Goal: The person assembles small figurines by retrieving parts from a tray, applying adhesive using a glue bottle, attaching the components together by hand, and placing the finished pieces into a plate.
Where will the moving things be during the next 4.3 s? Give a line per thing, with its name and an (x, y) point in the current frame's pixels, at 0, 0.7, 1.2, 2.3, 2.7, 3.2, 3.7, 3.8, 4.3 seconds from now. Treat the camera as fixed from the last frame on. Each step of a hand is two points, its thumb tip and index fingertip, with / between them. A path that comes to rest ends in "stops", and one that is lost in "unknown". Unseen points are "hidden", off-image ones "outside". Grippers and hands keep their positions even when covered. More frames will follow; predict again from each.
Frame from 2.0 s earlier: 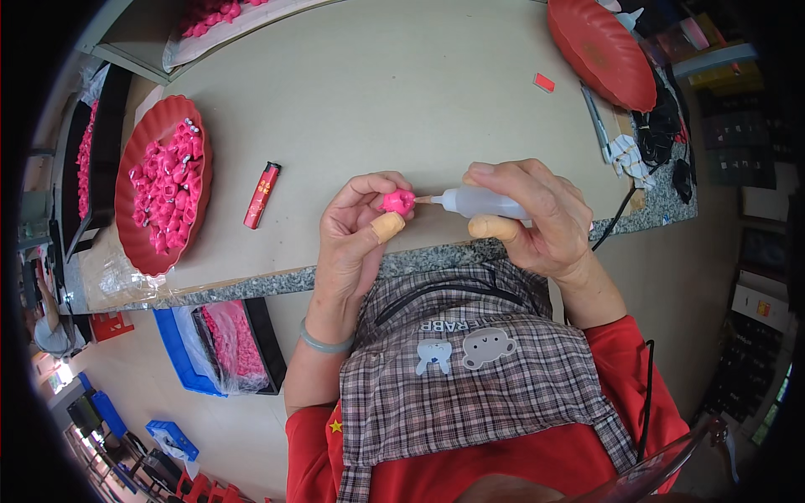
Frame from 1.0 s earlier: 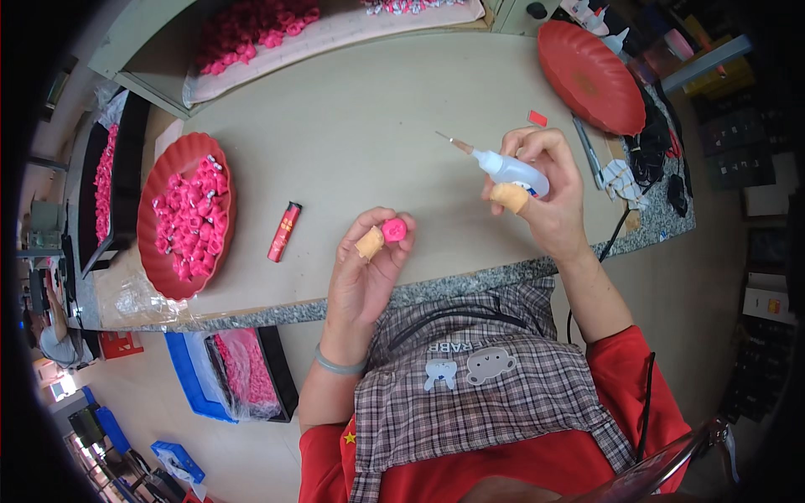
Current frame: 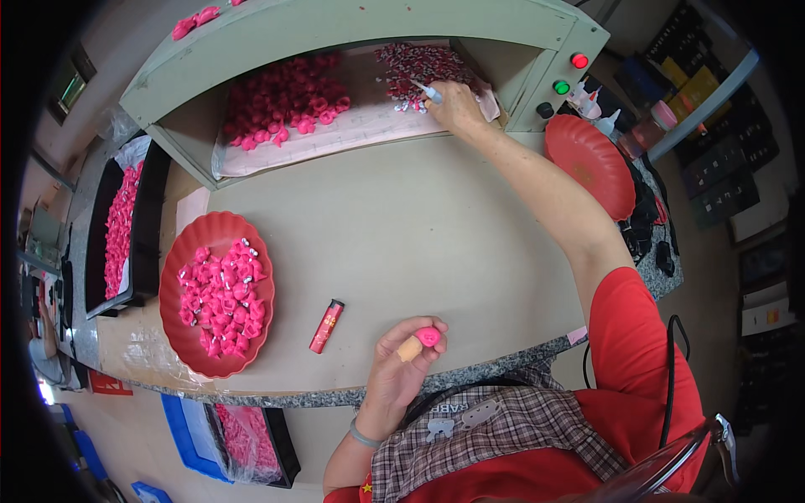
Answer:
translucent glue bottle: (433, 94) (459, 122) (495, 252) (505, 311) (502, 309) (514, 316) (514, 334) (513, 336) (510, 344)
pink figurine head: (428, 336) (428, 338) (433, 337) (452, 336) (458, 341) (456, 338) (461, 342) stops
small pink and white eye piece: hidden (429, 131) (464, 271) (467, 325) (468, 328) (478, 330) (474, 341) stops
left hand: (414, 342)/(428, 320) (415, 346)/(430, 320) (420, 342)/(434, 319) (445, 341)/(453, 320) (452, 345)/(461, 325) (450, 343)/(457, 323) (456, 345)/(463, 325) stops
right hand: (427, 105)/(430, 94) (437, 130)/(430, 128) (473, 267)/(462, 263) (475, 327)/(472, 323) (475, 329)/(471, 326) (483, 333)/(475, 328) (479, 348)/(475, 333) (478, 351)/(475, 335) (485, 354)/(478, 337)

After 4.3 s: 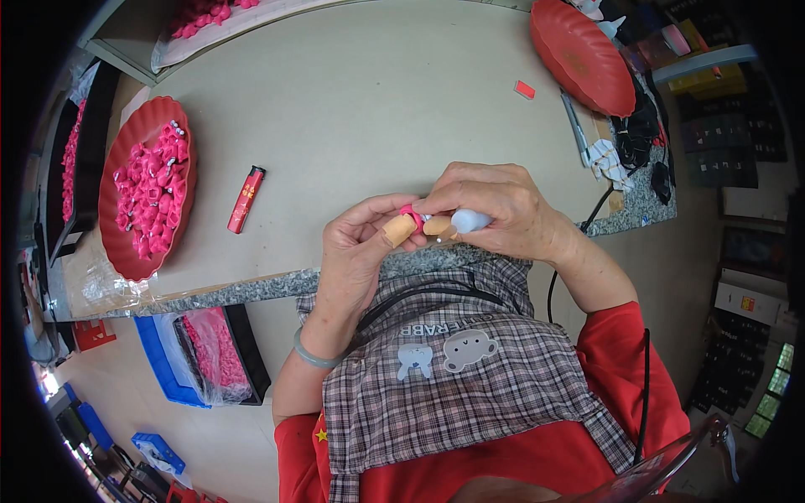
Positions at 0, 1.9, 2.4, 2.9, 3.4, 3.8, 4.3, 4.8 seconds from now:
translucent glue bottle: (469, 221) (472, 235) (470, 237) (473, 236) (476, 233) (477, 233) (476, 242) (476, 245)
pink figurine head: (410, 218) (413, 226) (413, 229) (414, 229) (415, 226) (414, 226) (417, 229) (418, 232)
small pink and white eye piece: (424, 218) (425, 231) (425, 233) (425, 234) (427, 232) (426, 228) (429, 232) (431, 235)
left hand: (404, 219)/(413, 198) (412, 224)/(417, 209) (414, 228)/(420, 214) unknown
right hand: (436, 233)/(424, 207) (440, 229)/(436, 221) (444, 230)/(433, 224) (441, 238)/(427, 221) (447, 227)/(433, 221) (446, 228)/(434, 217) (450, 234)/(440, 224) (454, 234)/(442, 226)

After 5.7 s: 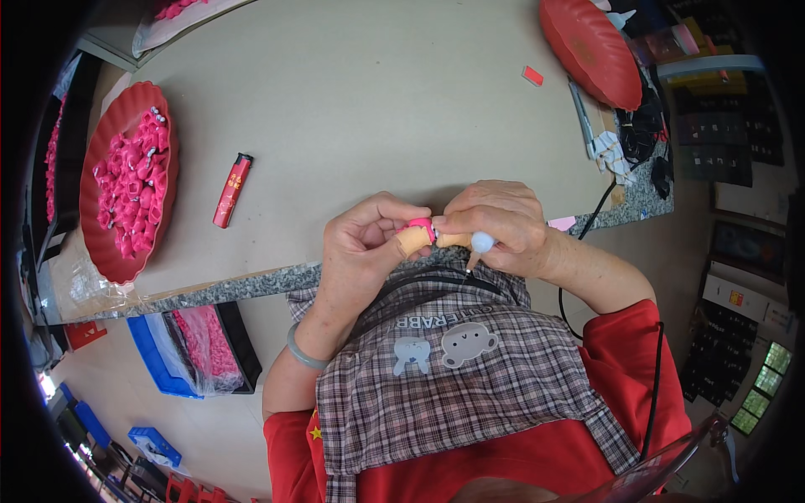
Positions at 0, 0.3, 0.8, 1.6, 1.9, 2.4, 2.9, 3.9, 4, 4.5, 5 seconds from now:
translucent glue bottle: (482, 243) (482, 243) (483, 238) (483, 237) (481, 237) (473, 242) (475, 231) (494, 211) (500, 197) (482, 163) (449, 182)
pink figurine head: (420, 228) (420, 228) (419, 227) (419, 226) (416, 223) (409, 222) (413, 223) (373, 206) (315, 185) hidden hidden
small pink and white eye piece: (434, 233) (434, 233) (433, 231) (433, 230) (429, 226) (415, 237) hidden hidden hidden hidden hidden
left hand: (423, 231)/(425, 214) (423, 231)/(425, 214) (422, 231)/(424, 213) (421, 229)/(422, 211) (418, 229)/(420, 208) (400, 234)/(403, 209) (404, 246)/(409, 203) (357, 228)/(367, 173) (314, 210)/(307, 153) (183, 91)/(177, 53) outside
right hand: (458, 231)/(445, 223) (457, 231)/(445, 223) (451, 232)/(441, 219) (447, 234)/(439, 218) (448, 236)/(441, 215) (431, 242)/(430, 221) (425, 240)/(434, 209) (447, 214)/(447, 184) (451, 199)/(454, 174) (445, 165)/(447, 145) (433, 183)/(430, 164)

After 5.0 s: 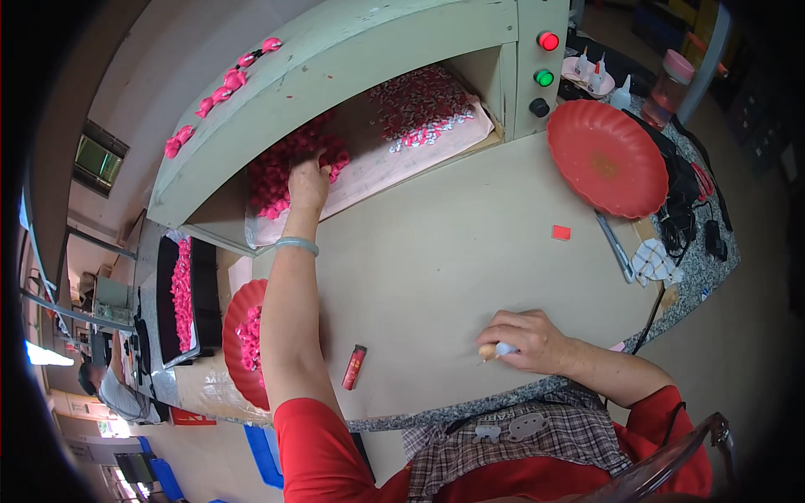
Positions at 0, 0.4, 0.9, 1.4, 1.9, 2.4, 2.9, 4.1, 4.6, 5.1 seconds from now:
translucent glue bottle: (504, 350) (515, 341) (524, 325) (537, 343) (532, 371) (524, 385) (522, 387) stops
pink figurine head: hidden (338, 166) (432, 346) (453, 387) (457, 387) (456, 385) stops
left hand: (326, 163)/(319, 146) (331, 166)/(331, 155) (418, 355)/(431, 318) (444, 403)/(450, 373) (446, 397)/(456, 369) (444, 394)/(455, 369) (444, 394)/(458, 369) (450, 395)/(454, 368) (457, 398)/(449, 372) (462, 393)/(451, 372)
right hand: (494, 351)/(488, 341) (496, 346)/(490, 334) (526, 340)/(512, 308) (526, 359)/(525, 315) (527, 384)/(531, 330) (517, 402)/(525, 351) (514, 401)/(521, 354) (512, 399)/(515, 356) (509, 403)/(516, 359) (508, 404)/(513, 364)

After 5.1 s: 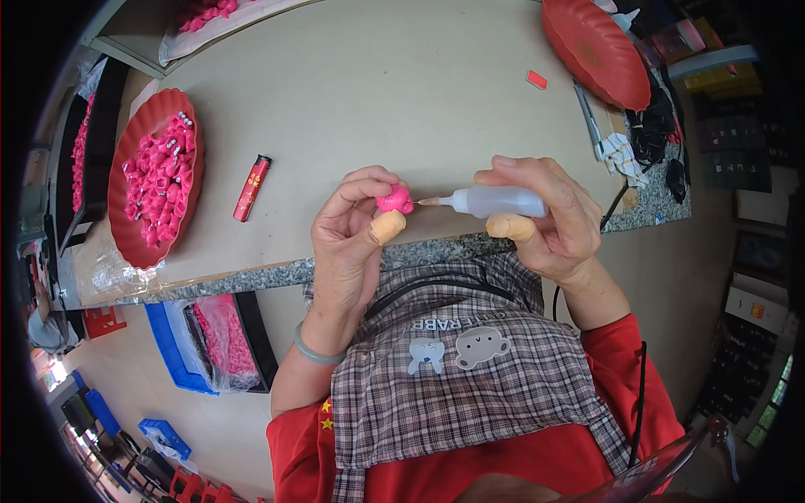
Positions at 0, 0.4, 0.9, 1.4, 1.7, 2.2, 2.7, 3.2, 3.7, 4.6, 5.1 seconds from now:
left hand: (402, 221)/(388, 187) (403, 218)/(390, 185) (398, 211)/(405, 180) (398, 214)/(401, 177) (399, 215)/(401, 178) (397, 212)/(404, 179) (390, 206)/(410, 193) (387, 206)/(410, 194) (393, 210)/(408, 186) (394, 218)/(399, 182) (404, 222)/(393, 186)

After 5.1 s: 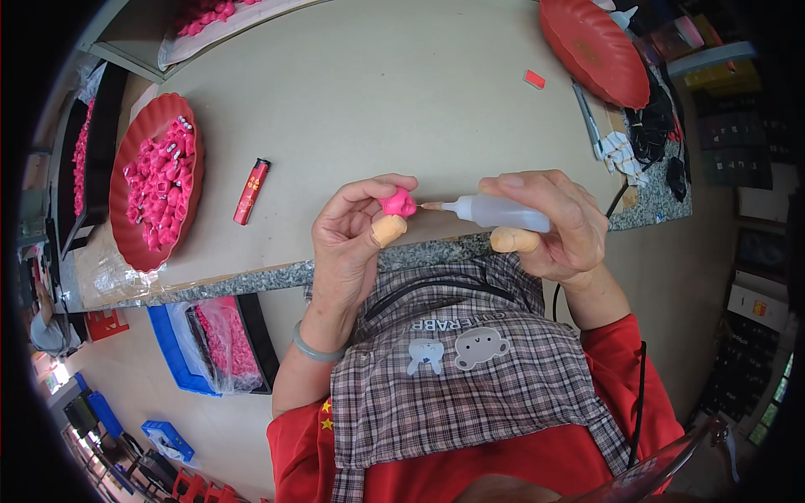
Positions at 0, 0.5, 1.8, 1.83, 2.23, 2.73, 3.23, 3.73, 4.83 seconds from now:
translucent glue bottle: (502, 213) (495, 216) (489, 210) (488, 209) (491, 203) (487, 198) (494, 90) outside outside
pink figurine head: (398, 202) (398, 203) (398, 200) (398, 199) (401, 199) (399, 201) (369, 178) stops
left hand: (401, 225)/(390, 188) (405, 226)/(389, 190) (406, 221)/(390, 186) (406, 221)/(390, 186) (395, 211)/(397, 176) (382, 203)/(404, 181) (350, 182)/(371, 160) (357, 178)/(375, 159) (359, 183)/(376, 156)
right hand: (479, 245)/(505, 176) (476, 246)/(501, 180) (468, 236)/(488, 173) (468, 235)/(487, 172) (470, 234)/(490, 165) (469, 227)/(492, 159) (473, 107)/(490, 67) outside outside

